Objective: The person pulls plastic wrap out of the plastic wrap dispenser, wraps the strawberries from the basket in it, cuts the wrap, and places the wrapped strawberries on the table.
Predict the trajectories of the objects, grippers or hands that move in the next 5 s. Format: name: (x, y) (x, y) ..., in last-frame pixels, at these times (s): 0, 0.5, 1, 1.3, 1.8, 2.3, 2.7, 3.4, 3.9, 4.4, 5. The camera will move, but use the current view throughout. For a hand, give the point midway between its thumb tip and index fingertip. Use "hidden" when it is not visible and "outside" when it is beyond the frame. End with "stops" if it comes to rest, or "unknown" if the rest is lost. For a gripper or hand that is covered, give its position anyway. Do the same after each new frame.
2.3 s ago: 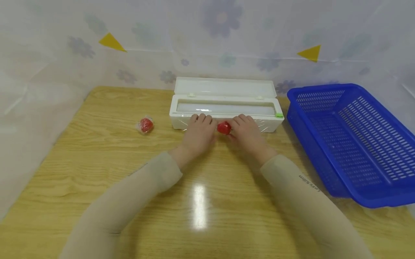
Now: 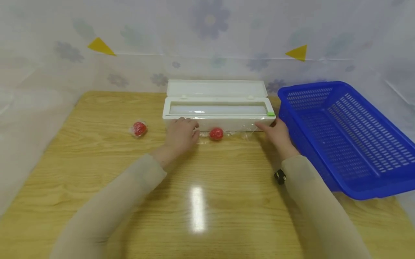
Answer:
green slide cutter: (270, 114) (270, 114) (270, 114) (270, 114) (270, 114) (269, 116) (259, 115) (179, 115) (173, 114) (167, 114) (167, 114)
left hand: (200, 129) (198, 121) (208, 115) (227, 111) (270, 112) (267, 116) (256, 116) (179, 116) (184, 119) (191, 126) (202, 139)
right hand: (265, 121) (265, 122) (263, 124) (264, 124) (265, 125) (266, 125) (265, 125) (266, 126) (266, 125) (265, 133) (266, 136)

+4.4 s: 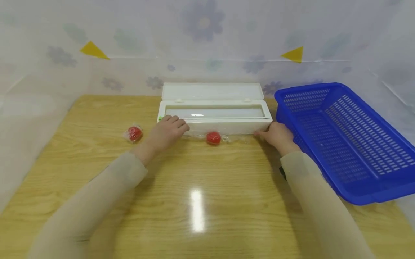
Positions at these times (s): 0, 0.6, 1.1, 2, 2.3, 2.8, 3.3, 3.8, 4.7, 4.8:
red strawberry: (213, 138) (213, 138) (217, 140) (221, 143) (222, 138) (221, 133) (220, 130) (224, 123) (221, 119) (221, 120)
clear plastic wrap sheet: (219, 137) (220, 139) (228, 142) (223, 143) (224, 138) (222, 134) (220, 132) (224, 123) (222, 118) (222, 118)
left hand: (187, 130) (198, 143) (215, 141) (216, 147) (216, 138) (217, 126) (218, 119) (220, 113) stops

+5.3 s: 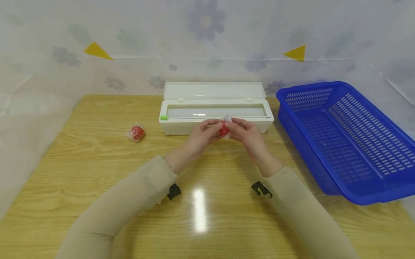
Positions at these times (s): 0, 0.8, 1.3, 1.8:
red strawberry: (224, 129) (206, 134) (154, 134) hidden
clear plastic wrap sheet: (226, 127) (207, 132) (154, 133) hidden
left hand: (223, 123) (204, 128) (156, 132) unknown
right hand: (231, 121) (215, 129) (223, 137) (229, 139)

